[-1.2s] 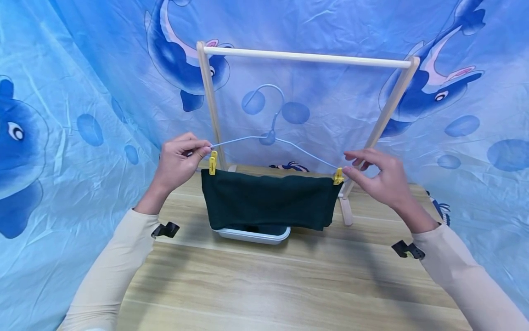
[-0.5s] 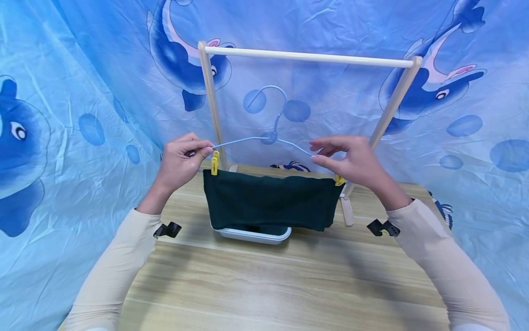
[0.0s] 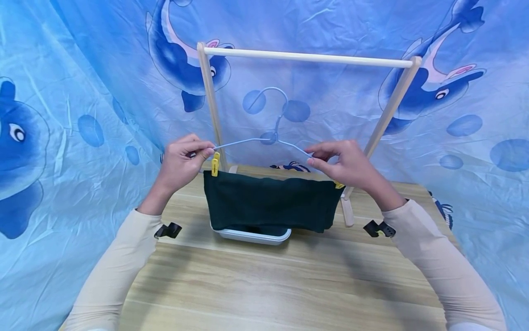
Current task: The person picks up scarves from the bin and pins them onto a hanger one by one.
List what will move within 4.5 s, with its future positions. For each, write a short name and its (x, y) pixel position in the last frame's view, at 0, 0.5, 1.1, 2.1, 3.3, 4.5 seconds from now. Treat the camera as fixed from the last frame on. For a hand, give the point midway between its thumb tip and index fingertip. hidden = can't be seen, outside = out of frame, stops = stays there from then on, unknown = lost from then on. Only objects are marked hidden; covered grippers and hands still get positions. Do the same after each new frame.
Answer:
light blue wire hanger: (274, 141) (278, 141) (279, 143) (312, 125) (371, 88) (365, 83)
dark green scarf: (272, 202) (274, 204) (277, 207) (305, 200) (361, 180) (357, 163)
yellow clothespin: (216, 165) (218, 164) (220, 166) (244, 153) (296, 120) (310, 105)
yellow clothespin: (340, 184) (343, 186) (347, 188) (383, 182) (452, 161) (426, 149)
left hand: (208, 149) (212, 150) (214, 153) (207, 125) (216, 125) (213, 126)
right hand: (304, 158) (308, 159) (309, 160) (347, 145) (410, 110) (394, 100)

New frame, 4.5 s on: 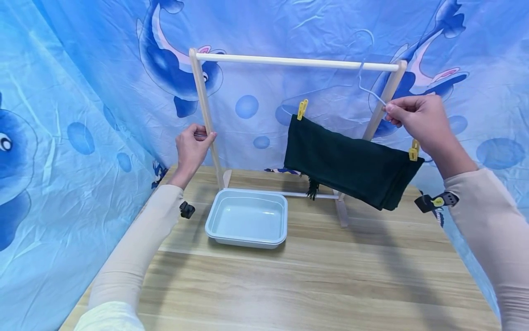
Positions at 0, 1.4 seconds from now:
light blue wire hanger: (354, 87) (342, 105)
dark green scarf: (349, 165) (334, 169)
yellow clothespin: (414, 151) (390, 164)
right hand: (383, 104) (366, 125)

